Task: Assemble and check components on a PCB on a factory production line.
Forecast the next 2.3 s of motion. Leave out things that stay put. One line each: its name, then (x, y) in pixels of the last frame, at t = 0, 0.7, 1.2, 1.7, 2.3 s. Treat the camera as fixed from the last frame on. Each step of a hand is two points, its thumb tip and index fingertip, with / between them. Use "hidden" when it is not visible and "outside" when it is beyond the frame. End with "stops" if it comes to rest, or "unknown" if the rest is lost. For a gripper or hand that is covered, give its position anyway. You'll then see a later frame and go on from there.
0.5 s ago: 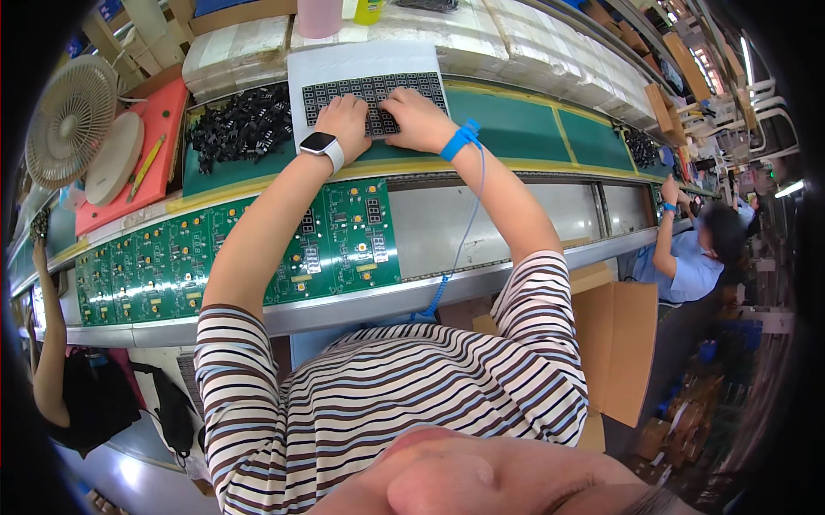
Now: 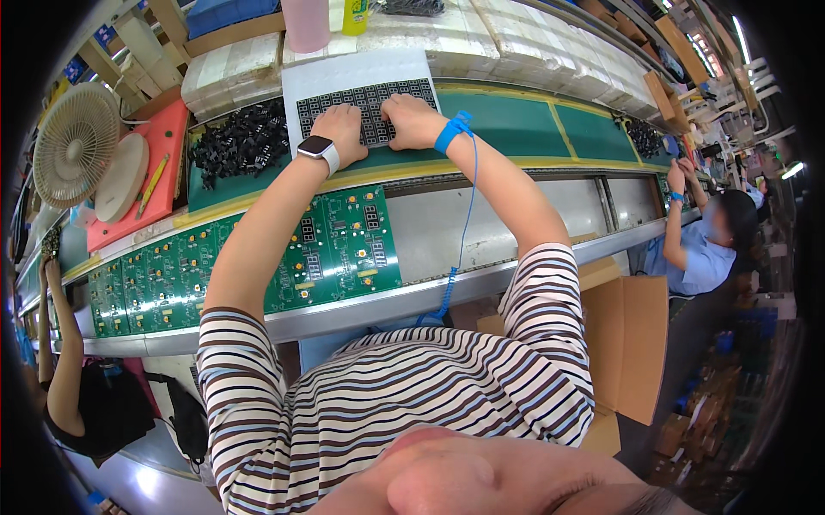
bunch of black seven-segment displays: (370, 133) (326, 150) (212, 253) (275, 293) (298, 289)
black seven-segment display: (387, 130) (352, 144) (248, 213) (285, 226) (303, 225)
left hand: (357, 145)/(354, 124) (334, 165)/(327, 130) (226, 262)/(206, 235) (284, 306)/(265, 276) (303, 301)/(286, 279)
right hand: (394, 142)/(388, 121) (352, 164)/(336, 132) (252, 231)/(236, 200) (293, 243)/(276, 216) (311, 239)/(298, 213)

